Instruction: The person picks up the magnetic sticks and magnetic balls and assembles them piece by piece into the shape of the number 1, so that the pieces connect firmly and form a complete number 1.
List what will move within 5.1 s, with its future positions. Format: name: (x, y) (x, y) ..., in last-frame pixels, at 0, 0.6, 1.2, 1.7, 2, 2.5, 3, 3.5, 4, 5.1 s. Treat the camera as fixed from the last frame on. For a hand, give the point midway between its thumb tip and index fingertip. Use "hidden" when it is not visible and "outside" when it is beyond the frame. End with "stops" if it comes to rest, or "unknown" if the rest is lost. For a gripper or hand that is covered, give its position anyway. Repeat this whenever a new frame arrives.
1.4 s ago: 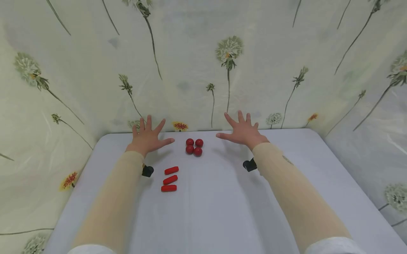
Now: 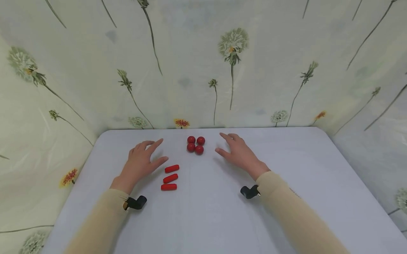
red magnetic ball: (199, 150) (199, 150) (199, 150) (198, 149) (199, 151) (209, 155) (210, 155) (212, 154) stops
red magnetic stick: (169, 187) (169, 187) (169, 187) (169, 187) (169, 187) (169, 187) (169, 187) (168, 187) (169, 187) (194, 171)
left hand: (174, 149) (173, 166) (176, 183) (175, 186) (175, 186) (175, 186) (176, 187) (176, 186) (176, 186) (202, 171)
right hand: (226, 142) (219, 147) (213, 148) (205, 149) (206, 150) (215, 153) (217, 153) (220, 153) (222, 152) (223, 152)

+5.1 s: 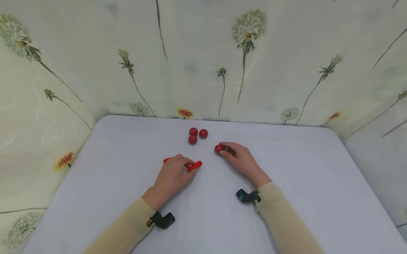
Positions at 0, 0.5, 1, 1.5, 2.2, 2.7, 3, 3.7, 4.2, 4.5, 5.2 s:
red magnetic stick: (195, 166) (206, 160) (212, 157) (214, 157) (216, 157) (216, 158) (216, 158) (215, 159) (216, 159) hidden hidden
left hand: (203, 166) (214, 160) (219, 157) (221, 158) (222, 161) (223, 161) (223, 161) (212, 149) (199, 139) stops

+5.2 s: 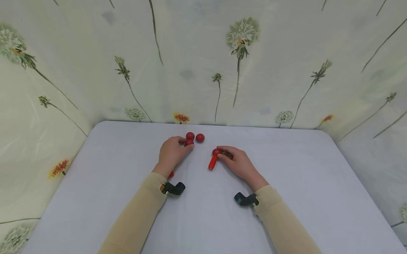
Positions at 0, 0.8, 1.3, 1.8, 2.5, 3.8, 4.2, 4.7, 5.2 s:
red magnetic ball: (189, 143) (182, 148) (183, 153) (187, 156) (196, 170) (199, 178) (200, 179) (204, 177) (208, 174)
left hand: (197, 143) (191, 148) (192, 153) (196, 153) (205, 168) (209, 177) (210, 178) (213, 176) (216, 173)

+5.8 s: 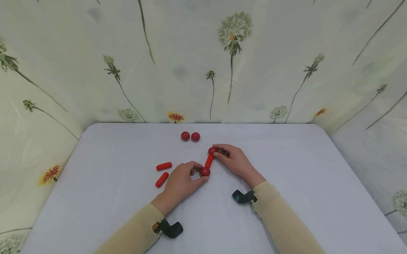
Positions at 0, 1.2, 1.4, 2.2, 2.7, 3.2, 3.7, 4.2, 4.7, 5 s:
red magnetic stick: (162, 180) (162, 180) (162, 180) (162, 180) (162, 180) (162, 180) (163, 179) (163, 179) (169, 178) (175, 179)
left hand: (213, 172) (213, 171) (213, 171) (191, 167) (175, 173) (172, 176) (173, 177) (173, 178) (179, 177) (185, 179)

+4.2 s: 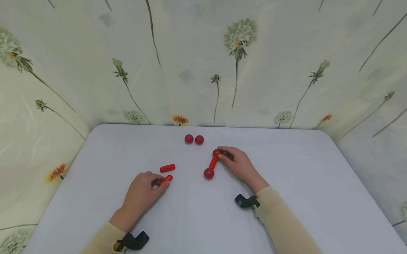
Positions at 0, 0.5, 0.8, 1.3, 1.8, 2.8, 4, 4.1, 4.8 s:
red magnetic stick: (166, 181) (172, 180) (178, 181) (186, 182) (194, 183) (203, 181) stops
left hand: (175, 180) (182, 180) (188, 181) (195, 181) (203, 181) (211, 180) (211, 179) (211, 180) (209, 184)

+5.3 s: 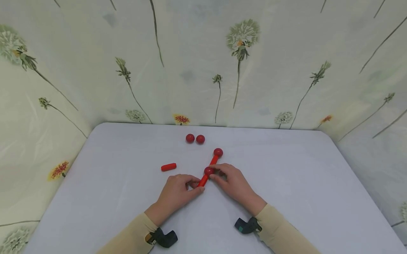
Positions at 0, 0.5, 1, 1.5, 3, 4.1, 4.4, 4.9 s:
red magnetic ball: (218, 152) (220, 152) (224, 149) (226, 148) stops
red magnetic ball: (209, 171) (210, 169) (213, 166) (216, 165) stops
red magnetic ball: (190, 138) (190, 138) (190, 138) (190, 138) (185, 137) (183, 163) (190, 173) (193, 179)
red magnetic stick: (214, 161) (215, 160) (219, 157) (222, 156) stops
red magnetic stick: (203, 181) (203, 180) (207, 176) (210, 175) stops
left hand: (211, 182) (210, 181) (207, 174) (194, 146) (194, 138) (192, 163) (198, 173) (201, 180)
right hand: (218, 171) (219, 169) (222, 166) (225, 165) stops

